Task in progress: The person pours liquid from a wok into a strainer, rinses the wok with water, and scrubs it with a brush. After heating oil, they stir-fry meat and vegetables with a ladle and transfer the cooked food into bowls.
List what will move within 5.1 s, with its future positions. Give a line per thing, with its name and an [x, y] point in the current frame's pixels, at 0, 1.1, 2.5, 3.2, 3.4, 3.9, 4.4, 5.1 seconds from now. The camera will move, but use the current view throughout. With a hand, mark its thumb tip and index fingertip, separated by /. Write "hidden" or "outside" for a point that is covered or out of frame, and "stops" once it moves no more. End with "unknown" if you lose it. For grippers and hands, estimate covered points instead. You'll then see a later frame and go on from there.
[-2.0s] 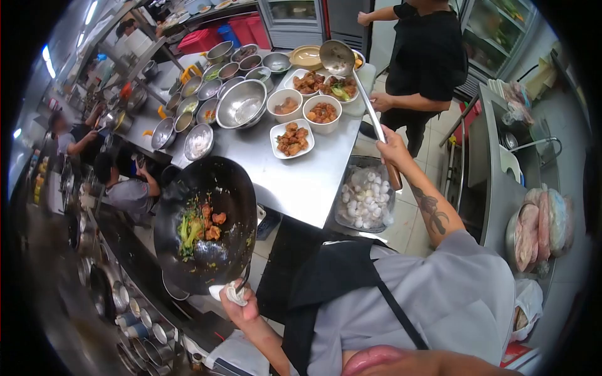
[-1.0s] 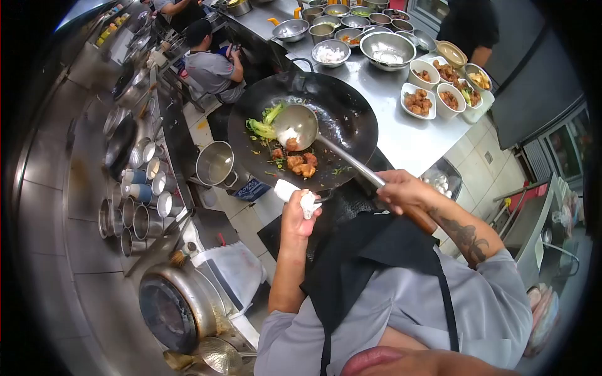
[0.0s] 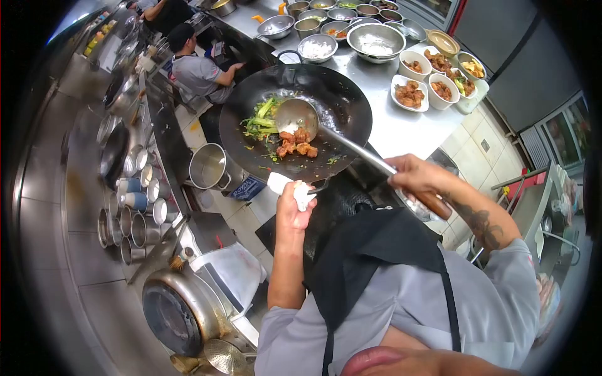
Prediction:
black wok: [295, 123] [313, 107] [289, 133] [309, 119] [307, 115] [304, 115] [304, 120] [304, 123]
metal ladle with wooden handle: [353, 149] [457, 92] [346, 165] [390, 136] [394, 117] [374, 129] [338, 130] [339, 153]
folded white cloth: [293, 190] [297, 184] [296, 195] [295, 189] [296, 188] [296, 186] [306, 188] [296, 191]
stir-fried meat and greens: [280, 133] [301, 102] [265, 141] [293, 117] [283, 110] [282, 111] [281, 108] [283, 131]
left hand: [296, 181]/[300, 182] [298, 173]/[304, 174] [297, 186]/[301, 187] [296, 180]/[302, 181] [299, 180]/[303, 178] [301, 178]/[305, 179] [311, 181]/[314, 181] [301, 183]/[304, 183]
right hand: [395, 183]/[380, 175] [462, 132]/[463, 116] [393, 179]/[375, 180] [422, 165]/[404, 158] [425, 155]/[412, 138] [410, 148]/[402, 149] [359, 163]/[355, 160] [372, 180]/[354, 173]

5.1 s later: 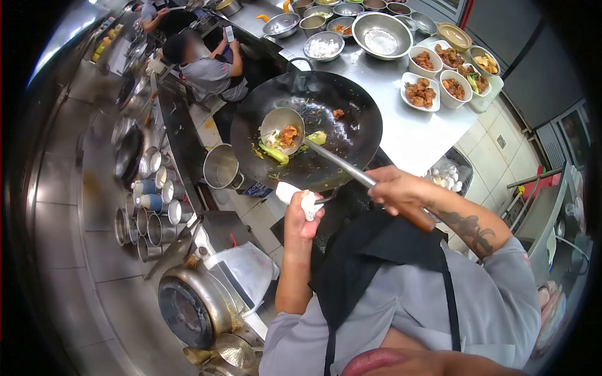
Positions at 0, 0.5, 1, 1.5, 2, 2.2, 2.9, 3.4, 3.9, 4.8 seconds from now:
black wok: [307, 132] [302, 130] [312, 126] [312, 121] [316, 123] [314, 124] [295, 131] [312, 128] [322, 115] [339, 107]
metal ladle with wooden handle: [340, 164] [347, 166] [467, 122] [493, 129] [498, 128] [493, 126] [341, 168] [366, 129] [460, 127] [369, 147]
folded white cloth: [300, 199] [295, 199] [295, 198] [294, 197] [297, 197] [297, 198] [304, 197] [305, 198] [300, 194] [306, 184]
stir-fried meat and greens: [283, 143] [285, 140] [390, 52] [297, 140] [300, 140] [301, 141] [284, 149] [288, 104] [422, 94] [424, 102]
left hand: [305, 191]/[308, 191] [299, 190]/[302, 190] [295, 187]/[301, 188] [296, 186]/[300, 186] [298, 187]/[303, 188] [296, 188]/[303, 189] [309, 189]/[312, 190] [308, 190]/[313, 190] [304, 186]/[308, 187] [311, 177]/[318, 179]
right hand: [373, 193]/[357, 183] [384, 187]/[370, 183] [495, 174]/[480, 155] [497, 174]/[498, 155] [499, 178]/[504, 160] [495, 173]/[492, 157] [380, 193]/[373, 192] [425, 162]/[400, 157] [473, 179]/[473, 155] [416, 202]/[409, 174]

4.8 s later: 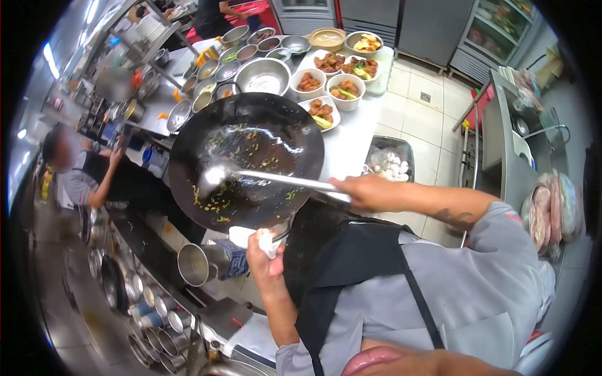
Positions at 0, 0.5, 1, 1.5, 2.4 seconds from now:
black wok: [246, 163] [244, 129] [240, 110] [234, 173] outside
metal ladle with wooden handle: [287, 180] [293, 132] [343, 106] [335, 91] outside
folded white cloth: [255, 240] [257, 201] [253, 174] [253, 247] outside
left hand: [256, 231]/[262, 230] [256, 192]/[263, 191] [253, 164]/[258, 164] [250, 238]/[256, 237] outside
right hand: [354, 199]/[333, 181] [362, 144]/[342, 132] [408, 122]/[389, 106] [407, 101]/[388, 86] [250, 369]/[248, 365]

